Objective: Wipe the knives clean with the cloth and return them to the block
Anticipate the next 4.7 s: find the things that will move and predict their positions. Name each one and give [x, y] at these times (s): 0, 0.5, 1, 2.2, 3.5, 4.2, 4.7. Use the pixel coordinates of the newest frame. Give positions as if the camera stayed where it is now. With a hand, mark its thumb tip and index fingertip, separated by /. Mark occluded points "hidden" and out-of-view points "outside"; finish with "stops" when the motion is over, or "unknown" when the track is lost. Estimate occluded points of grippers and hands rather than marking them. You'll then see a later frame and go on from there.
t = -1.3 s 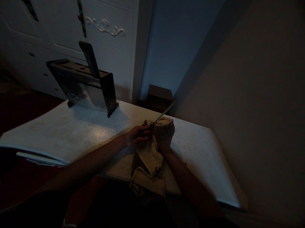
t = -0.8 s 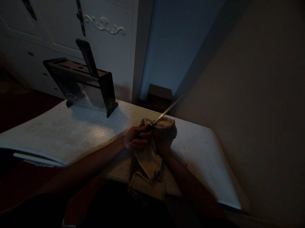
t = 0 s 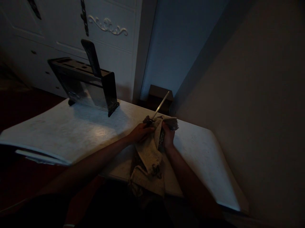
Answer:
black-handled honing steel: [154, 115] [154, 112] [162, 121] [168, 119] [173, 121] [171, 121] [167, 123]
left hand: [154, 128]/[148, 134] [146, 123]/[147, 127] [157, 133]/[154, 123] [156, 138]/[161, 135] [155, 133]/[153, 126] [151, 126]/[149, 127] [145, 118]/[142, 119]
right hand: [162, 123]/[163, 122] [156, 129]/[152, 128] unknown

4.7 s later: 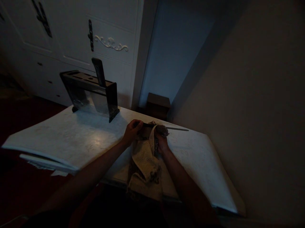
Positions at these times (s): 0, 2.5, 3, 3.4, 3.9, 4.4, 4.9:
black-handled honing steel: [164, 127] [61, 22] [67, 23] [69, 24] [70, 30] [85, 59] [87, 71]
beige patterned cloth: [146, 163] [154, 147] [154, 144] [154, 143] [154, 143] [152, 146] [151, 149]
left hand: [144, 122]/[141, 123] outside outside outside outside [91, 39]/[81, 33] [95, 64]/[84, 58]

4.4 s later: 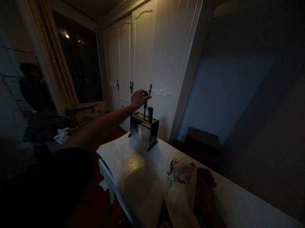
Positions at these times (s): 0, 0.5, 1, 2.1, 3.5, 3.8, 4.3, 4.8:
beige patterned cloth: [183, 191] [183, 193] [184, 192] [196, 205] outside outside stops
left hand: [151, 97]/[147, 94] [149, 108]/[145, 105] [147, 108]/[143, 106] [184, 176]/[187, 178] [177, 199]/[183, 205] [149, 147]/[151, 146] [131, 121]/[129, 118] [134, 119]/[136, 117]
right hand: [195, 173]/[190, 173] [194, 173]/[190, 174] [195, 172]/[189, 173] [211, 172]/[215, 172] outside outside/[250, 204] [162, 147]/[167, 142] [143, 132]/[150, 124]

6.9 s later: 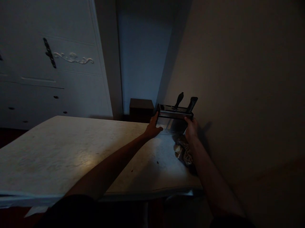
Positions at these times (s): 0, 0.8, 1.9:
left hand: [161, 130]/[157, 112] [138, 141]/[140, 135] [106, 145]/[112, 143]
right hand: [184, 118]/[186, 116] [163, 134]/[161, 134] [135, 150]/[133, 152]

